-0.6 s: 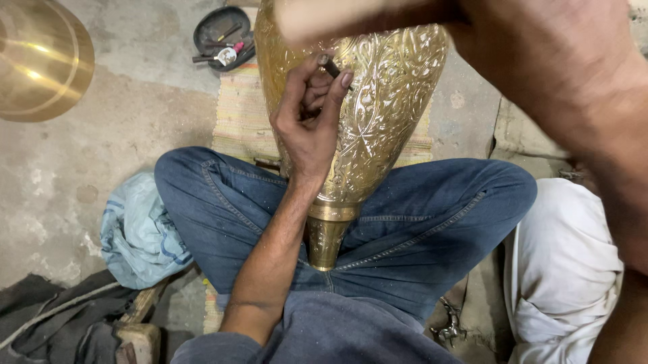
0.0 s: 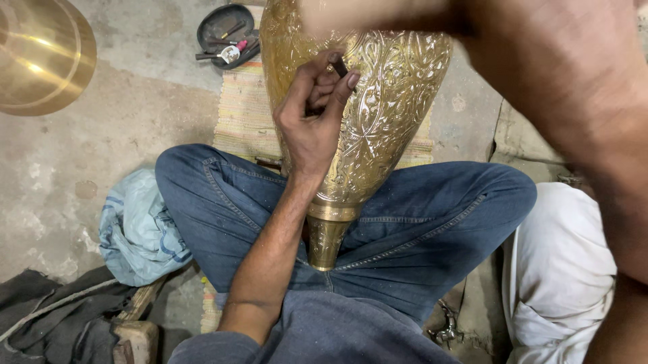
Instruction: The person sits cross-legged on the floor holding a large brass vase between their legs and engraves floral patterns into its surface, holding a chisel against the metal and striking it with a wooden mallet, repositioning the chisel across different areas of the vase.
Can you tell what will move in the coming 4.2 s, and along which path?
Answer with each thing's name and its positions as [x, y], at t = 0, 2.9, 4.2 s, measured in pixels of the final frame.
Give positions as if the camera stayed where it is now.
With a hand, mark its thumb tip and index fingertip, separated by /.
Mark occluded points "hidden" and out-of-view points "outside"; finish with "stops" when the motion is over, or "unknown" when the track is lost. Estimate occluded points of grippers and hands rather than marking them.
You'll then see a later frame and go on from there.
wooden mallet stick: [420, 14] [443, 19] hidden
right hand: [466, 10]/[484, 5] [449, 12]/outside unknown

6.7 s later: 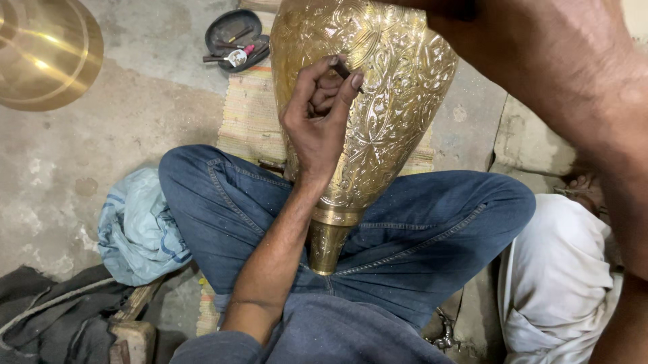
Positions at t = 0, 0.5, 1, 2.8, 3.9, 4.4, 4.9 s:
wooden mallet stick: [440, 6] [445, 8] [447, 12] [427, 16] hidden hidden [426, 13]
right hand: [455, 9]/[466, 5] [465, 15]/[470, 9] [466, 18]/[488, 4] [456, 14]/[475, 8] unknown

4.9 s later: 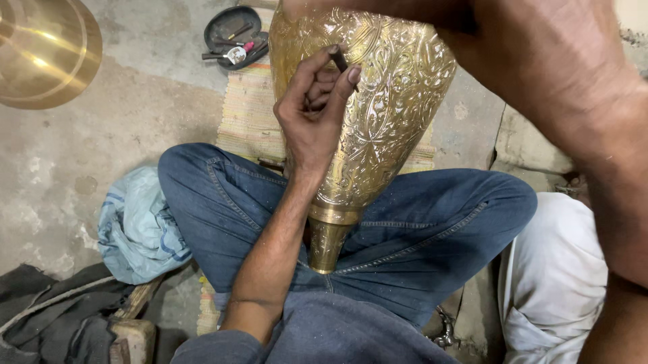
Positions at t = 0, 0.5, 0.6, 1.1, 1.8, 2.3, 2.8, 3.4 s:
wooden mallet stick: [425, 9] [438, 13] [435, 12] [433, 12] [430, 11] [439, 6] [430, 18] [464, 7]
left hand: [351, 76]/[337, 55] [353, 77]/[336, 51] [353, 77]/[339, 52] [347, 78]/[332, 53] [348, 76]/[332, 51] [344, 73]/[331, 51] [346, 74]/[330, 48] [344, 73]/[328, 45]
right hand: [458, 16]/[464, 4] [459, 22]/[483, 7] [458, 18]/[484, 6] [457, 11]/[474, 10] [454, 16]/[474, 9] [461, 5]/[484, 5] [469, 6]/[480, 3] [466, 10]/[481, 17]

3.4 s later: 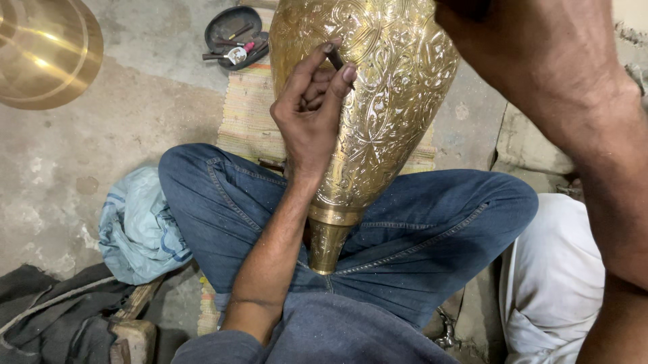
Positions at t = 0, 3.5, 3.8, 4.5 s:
small metal chisel: [340, 66] [364, 48] stops
left hand: [344, 74]/[329, 46] [367, 59]/[358, 29] [369, 58]/[358, 26] [371, 56]/[363, 25]

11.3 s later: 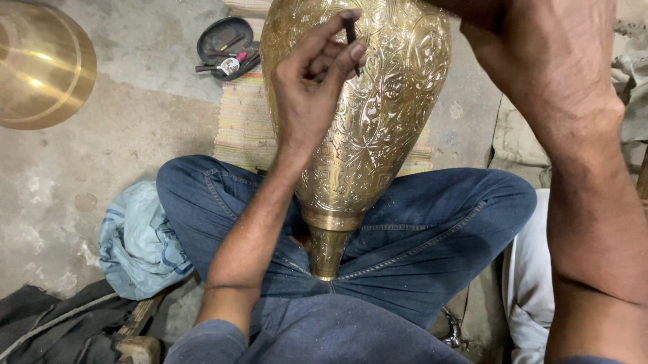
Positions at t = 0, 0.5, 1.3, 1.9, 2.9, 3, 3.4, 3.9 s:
large engraved brass vase: [352, 101] [352, 101] [352, 101] [352, 101] [344, 105] [344, 106] [341, 105] [338, 108]
small metal chisel: [352, 41] [354, 49] [356, 46] [343, 38] [230, 91] [245, 95] [255, 94] [220, 80]
wooden mallet stick: [476, 9] [460, 12] [461, 16] [482, 1] [483, 46] [480, 48] [471, 48] [465, 53]
left hand: [358, 52]/[348, 24] [359, 57]/[348, 25] [358, 53]/[349, 21] [350, 49]/[339, 19] [236, 80]/[230, 67] [250, 80]/[252, 73] [264, 91]/[269, 81] [234, 66]/[225, 55]
right hand: [493, 12]/[504, 12] [494, 7]/[510, 7] [487, 14]/[498, 13] [490, 4]/[506, 6] [455, 31]/[462, 33] [457, 33]/[457, 31] [449, 41]/[442, 37] [444, 42]/[437, 40]

